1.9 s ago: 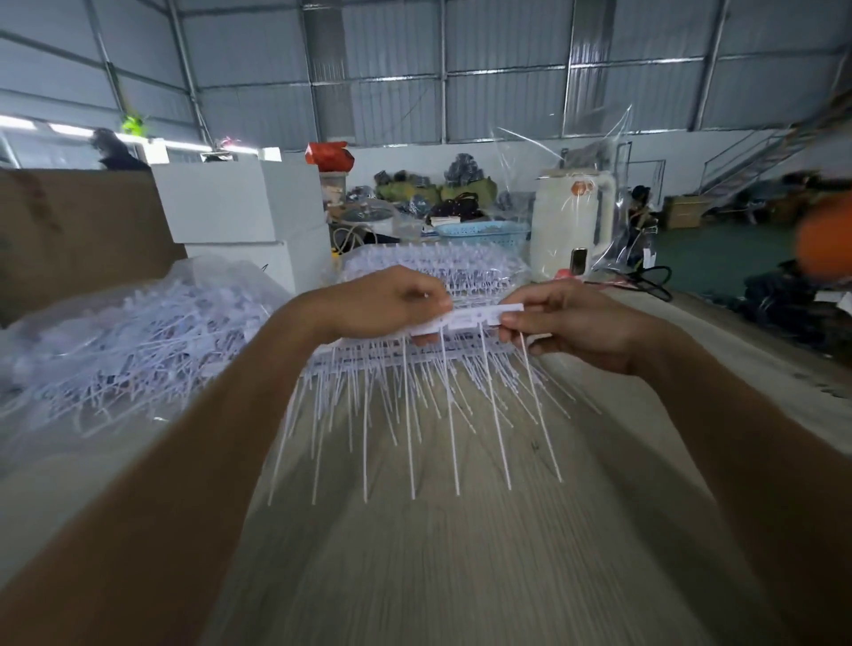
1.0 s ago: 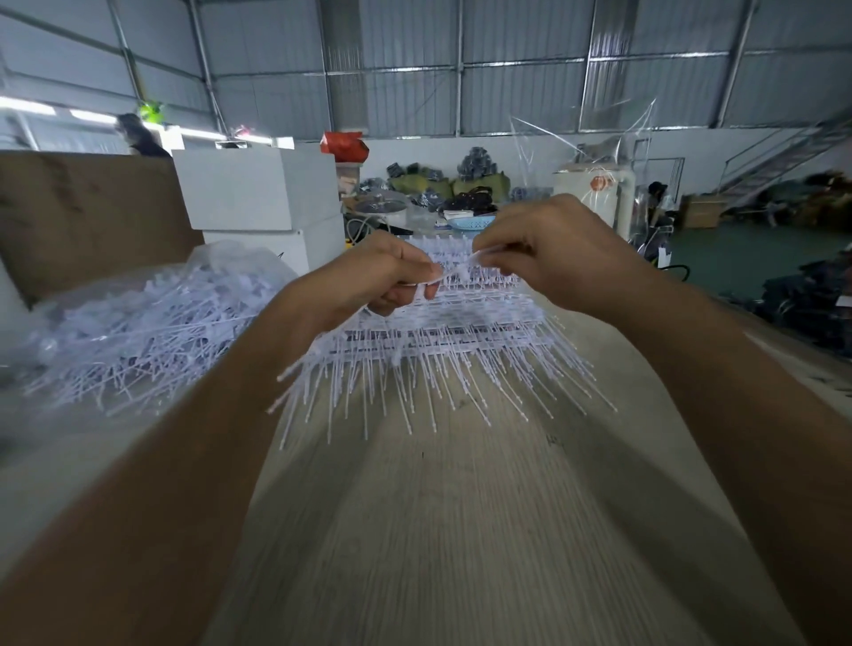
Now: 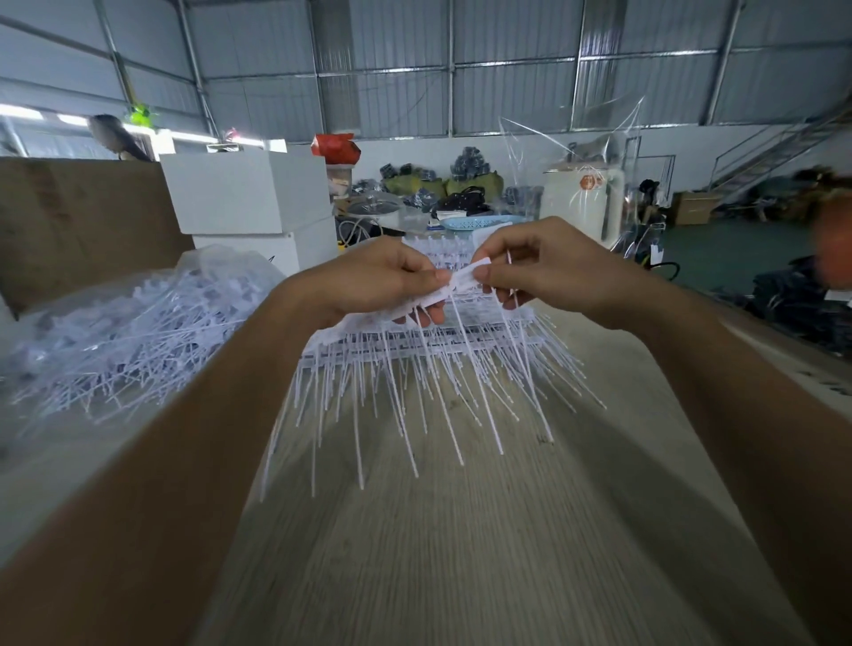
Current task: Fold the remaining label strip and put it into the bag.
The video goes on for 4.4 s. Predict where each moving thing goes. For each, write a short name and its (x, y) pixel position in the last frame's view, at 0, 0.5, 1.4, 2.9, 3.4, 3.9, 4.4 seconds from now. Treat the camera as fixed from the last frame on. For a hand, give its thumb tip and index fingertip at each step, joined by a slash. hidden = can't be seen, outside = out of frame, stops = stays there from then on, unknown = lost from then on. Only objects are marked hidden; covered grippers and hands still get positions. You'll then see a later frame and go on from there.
white label strip with strings: (439, 290) (452, 276) (459, 304) (434, 270) (445, 253) (426, 262) (407, 290)
bunch of white string labels: (490, 240) (486, 233) (536, 201) (477, 210) (472, 207) (556, 198) (594, 185)
left hand: (448, 276)/(446, 307) (449, 262)/(435, 293) (477, 292)/(459, 323) (452, 241)/(444, 258) (441, 243)/(422, 262) (458, 236)/(432, 265) (443, 262)/(455, 277)
right hand: (479, 274)/(476, 276) (474, 280)/(476, 270) (532, 202)/(534, 201) (471, 250)/(468, 257) (470, 254)/(474, 241) (544, 214)/(543, 208) (575, 203)/(552, 205)

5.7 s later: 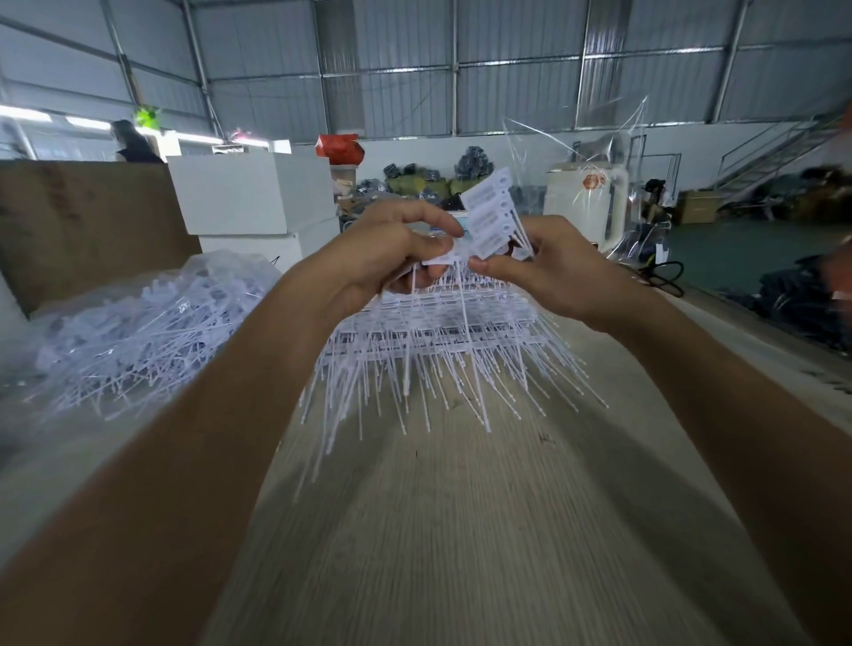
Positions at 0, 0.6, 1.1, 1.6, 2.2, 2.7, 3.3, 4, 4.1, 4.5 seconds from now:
white label strip with strings: (446, 257) (434, 264) (464, 252) (473, 253) (467, 240) (440, 235) (452, 267) (456, 262) (460, 255) (423, 254)
bunch of white string labels: (491, 210) (576, 177) (549, 210) (543, 197) (517, 198) (483, 195) (552, 186) (519, 194) (524, 192) (486, 216)
left hand: (444, 250)/(461, 237) (468, 240)/(480, 224) (459, 279)/(470, 253) (468, 249)/(485, 246) (458, 224)/(450, 258) (440, 231)/(444, 241) (452, 262)/(477, 264) (463, 251)/(472, 246) (462, 242)/(471, 231) (427, 254)/(454, 243)
right hand: (474, 266)/(461, 245) (553, 208)/(549, 212) (516, 253)/(509, 270) (509, 213)/(520, 261) (483, 223)/(498, 254) (481, 215)/(480, 208) (540, 234)/(539, 204) (465, 236)/(478, 251) (468, 251)/(473, 247) (483, 234)/(476, 229)

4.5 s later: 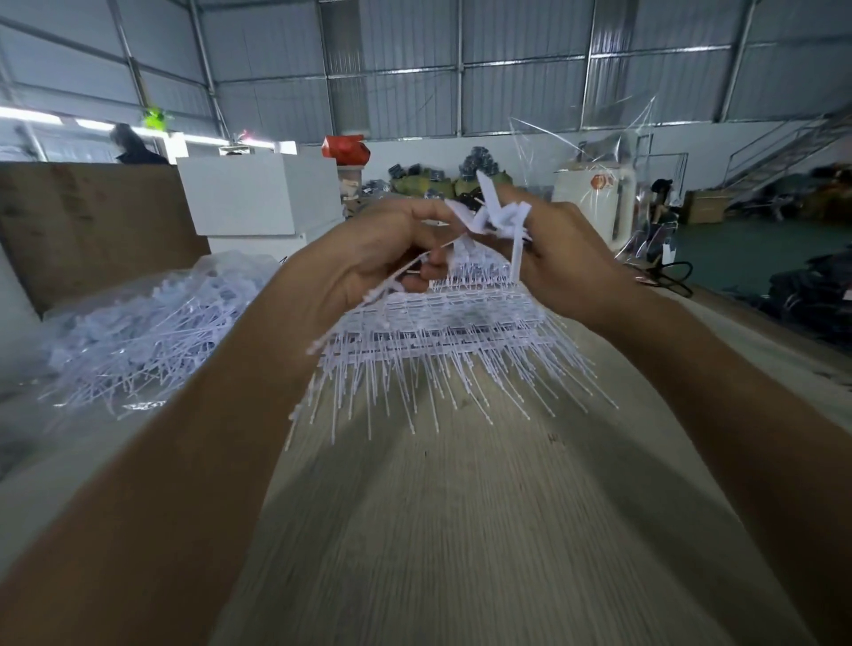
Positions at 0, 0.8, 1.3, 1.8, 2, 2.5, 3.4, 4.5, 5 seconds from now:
white label strip with strings: (433, 253) (454, 261) (468, 235) (421, 250) (471, 230) (469, 244) (467, 242) (465, 225) hidden
bunch of white string labels: (497, 216) (556, 188) (577, 173) (538, 183) (626, 165) (535, 180) (603, 138) (576, 162) (539, 152)
left hand: (436, 253)/(464, 243) (457, 264)/(453, 220) (457, 233)/(462, 257) (465, 233)/(445, 250) (462, 228)/(466, 252) (467, 250)/(461, 230) (446, 250)/(474, 255) (474, 214)/(487, 209) (466, 146)/(481, 157)
right hand: (494, 233)/(486, 228) (493, 201)/(487, 262) (490, 223)/(499, 235) (532, 202)/(517, 203) (601, 178)/(593, 207) (476, 205)/(495, 246) (562, 162)/(550, 203) (548, 194)/(539, 206) (500, 183)/(485, 194)

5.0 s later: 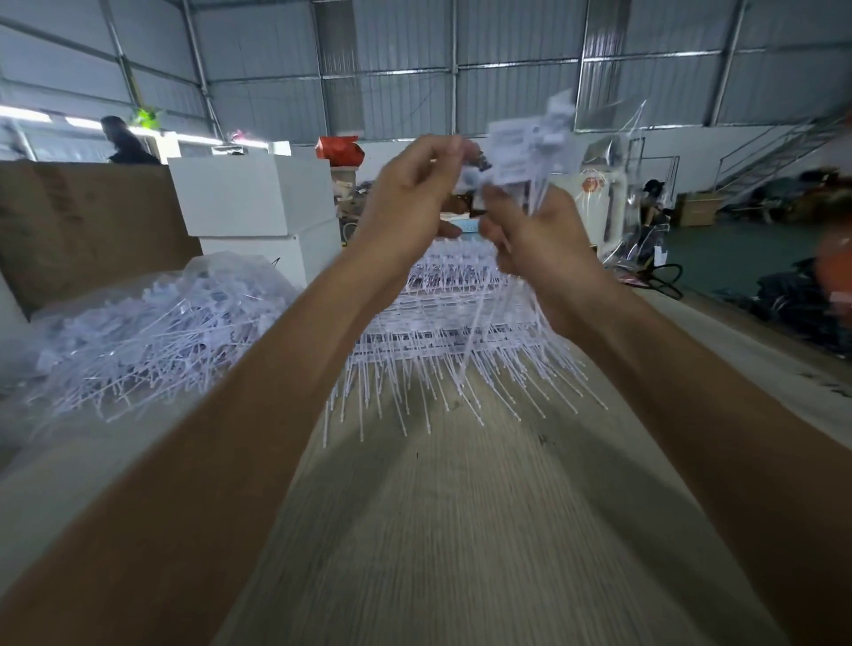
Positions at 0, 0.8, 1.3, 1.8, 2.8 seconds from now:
bunch of white string labels: (526, 157) (484, 207) (40, 446) (198, 305) hidden
left hand: (454, 150)/(469, 161) (472, 226)/(484, 284) (97, 373)/(89, 402) (205, 329)/(201, 320) (203, 347)/(207, 349)
right hand: (488, 188)/(473, 198) (436, 204)/(386, 248) (445, 337)/(410, 310) (469, 361)/(449, 347) (597, 373)/(582, 352)

